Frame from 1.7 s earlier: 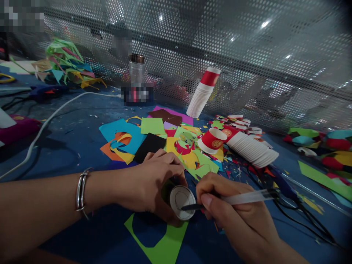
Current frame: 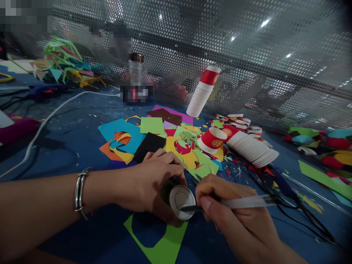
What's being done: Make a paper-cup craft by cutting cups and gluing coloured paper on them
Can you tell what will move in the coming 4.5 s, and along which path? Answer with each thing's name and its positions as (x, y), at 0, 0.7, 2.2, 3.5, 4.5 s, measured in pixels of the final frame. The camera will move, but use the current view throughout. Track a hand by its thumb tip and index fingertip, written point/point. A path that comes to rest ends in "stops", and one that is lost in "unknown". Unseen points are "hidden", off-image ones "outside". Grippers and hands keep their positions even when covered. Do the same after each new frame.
translucent pen with black tip: (229, 204) (232, 201) (233, 197) (231, 196) (226, 199)
right hand: (202, 196)/(202, 213) (205, 189)/(203, 206) (210, 186)/(208, 204) (207, 185)/(205, 201) (201, 188)/(198, 203)

